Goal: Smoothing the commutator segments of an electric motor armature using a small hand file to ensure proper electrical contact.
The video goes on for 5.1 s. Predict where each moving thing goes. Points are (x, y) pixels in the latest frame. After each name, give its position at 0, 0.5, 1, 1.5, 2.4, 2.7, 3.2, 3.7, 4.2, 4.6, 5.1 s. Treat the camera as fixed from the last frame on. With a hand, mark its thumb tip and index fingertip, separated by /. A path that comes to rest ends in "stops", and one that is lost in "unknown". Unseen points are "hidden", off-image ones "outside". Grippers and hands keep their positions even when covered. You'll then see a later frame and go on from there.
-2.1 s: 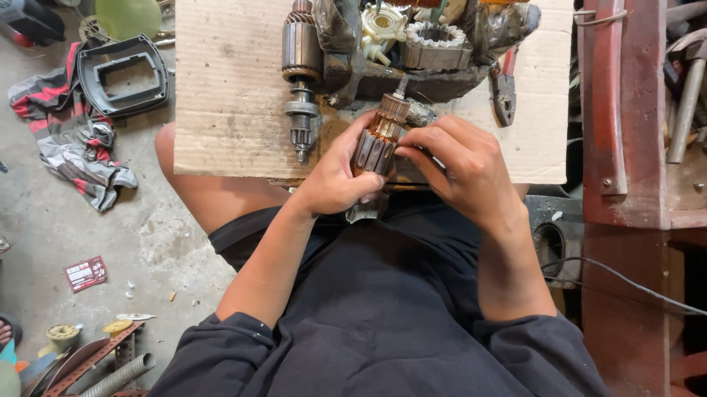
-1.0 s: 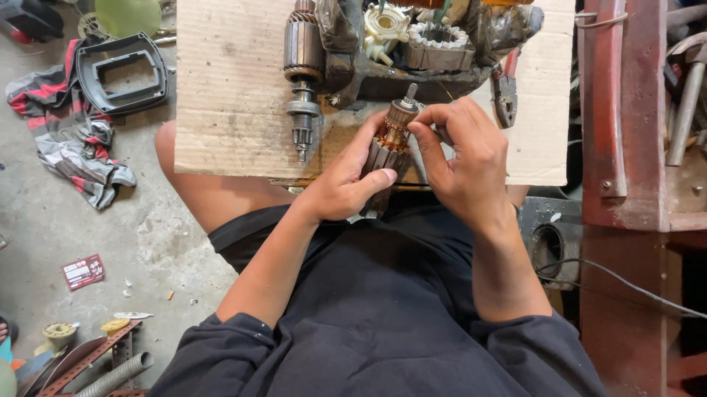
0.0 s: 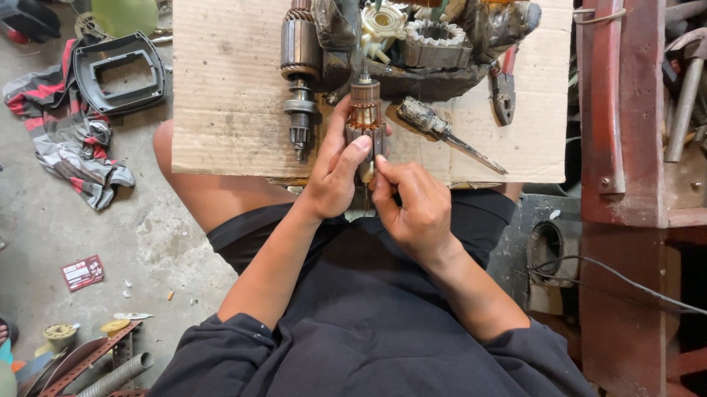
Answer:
small copper-wound motor armature: (365, 135) (359, 131) (357, 131) (357, 129) (372, 133) (378, 128) (379, 129) (379, 129) (379, 130) (382, 131) (384, 135)
thin copper wire: (374, 165) (372, 177) (374, 167) (375, 170) (384, 168) (387, 162) (394, 155) (394, 154) (398, 159) (397, 147) (398, 141)
left hand: (360, 139)/(362, 93) (350, 131)/(358, 87) (343, 130)/(362, 91) (344, 128)/(365, 87) (376, 140)/(374, 106) (375, 129)/(382, 96) (371, 130)/(381, 92) (384, 160)/(379, 89) (380, 160)/(377, 91) (385, 162)/(383, 92) (386, 165)/(388, 97)
right hand: (377, 169)/(372, 160) (373, 183)/(375, 176) (375, 171)/(382, 199) (375, 171)/(396, 209) (384, 167)/(404, 202) (385, 163)/(403, 198) (396, 151)/(409, 181) (395, 151)/(414, 182) (400, 155)/(406, 166) (399, 143)/(400, 144) (395, 140)/(401, 138)

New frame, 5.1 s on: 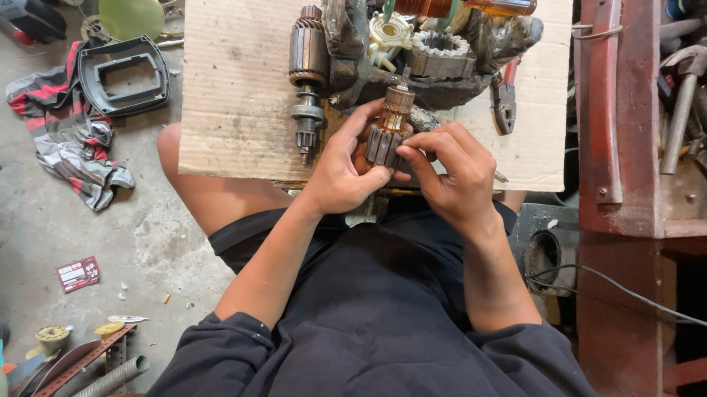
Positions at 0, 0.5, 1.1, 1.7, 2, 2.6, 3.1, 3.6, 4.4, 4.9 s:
small copper-wound motor armature: (387, 139) (385, 143) (389, 143) (391, 145) (388, 145) (389, 144) (389, 144) (388, 144) (377, 136) (371, 135)
thin copper wire: (402, 144) (407, 140) (419, 123) (418, 114) (415, 112) (421, 119) (417, 116) (401, 124) (388, 156) (375, 170)
left hand: (388, 168)/(392, 102) (388, 167)/(397, 110) (395, 160)/(402, 113) (394, 169)/(400, 115) (392, 165)/(393, 110) (392, 166)/(394, 112) (395, 165)/(393, 111) (403, 165)/(394, 109) (375, 136)/(384, 101) (366, 131)/(375, 97)
right hand: (399, 143)/(405, 142) (399, 143)/(422, 145) (408, 126)/(455, 143) (409, 117)/(451, 133) (403, 114)/(429, 125) (425, 127)/(429, 121) (417, 122)/(428, 117) (402, 123)/(404, 127) (389, 164)/(386, 150) (382, 177)/(375, 183)

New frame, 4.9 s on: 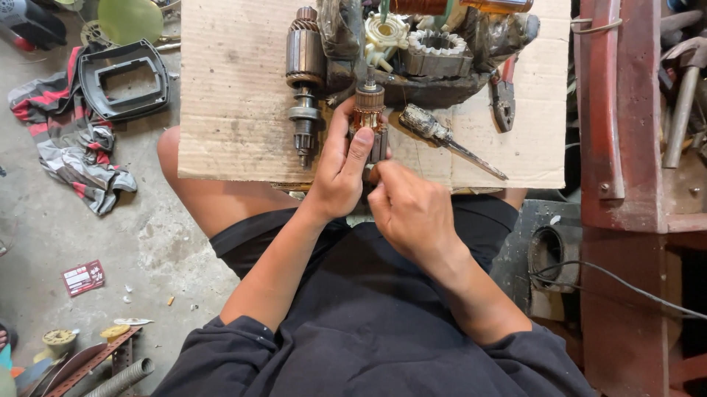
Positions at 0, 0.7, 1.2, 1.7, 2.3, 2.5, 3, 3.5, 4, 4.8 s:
small copper-wound motor armature: (368, 135) (365, 135) (360, 134) (380, 144) (385, 139) (383, 137) (385, 136) (390, 140) (392, 143) (400, 150)
thin copper wire: (372, 169) (369, 174) (370, 172) (394, 164) (395, 165) (395, 162) (401, 166) (409, 156) (412, 148) (429, 110)
left hand: (363, 130)/(372, 96) (355, 123)/(371, 97) (342, 120)/(361, 95) (365, 125)/(390, 105) (380, 165)/(382, 109) (381, 168)/(389, 109) (385, 170)/(388, 113) (385, 172)/(396, 118) (383, 175)/(397, 120) (387, 184)/(405, 128)
right hand: (380, 176)/(373, 182) (373, 185)/(371, 190) (376, 176)/(372, 177) (380, 170)/(396, 160) (387, 170)/(402, 167) (389, 164)/(403, 165) (407, 167)/(411, 170) (409, 153)/(410, 153) (412, 146)/(417, 144) (428, 106)/(434, 107)

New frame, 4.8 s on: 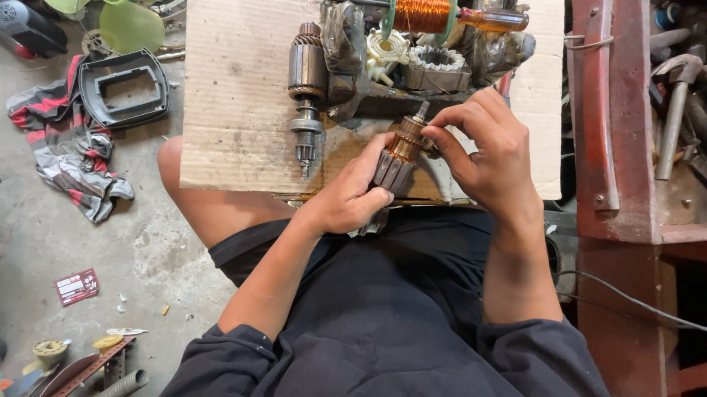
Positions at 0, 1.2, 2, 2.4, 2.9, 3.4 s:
small copper-wound motor armature: (398, 162) (395, 158) (377, 155) (363, 149) stops
thin copper wire: (426, 125) (408, 133) (389, 169) (374, 188) (371, 192) (364, 195)
left hand: (385, 195)/(402, 140) (389, 183)/(394, 134) (373, 164)/(378, 120) (361, 158)/(355, 117) (357, 154)/(364, 116) (355, 151)/(356, 113)
right hand: (425, 121)/(432, 122) (405, 131)/(412, 133) (386, 176)/(389, 155) (384, 189)/(377, 187) (364, 195)/(386, 226) (365, 198)/(378, 219)

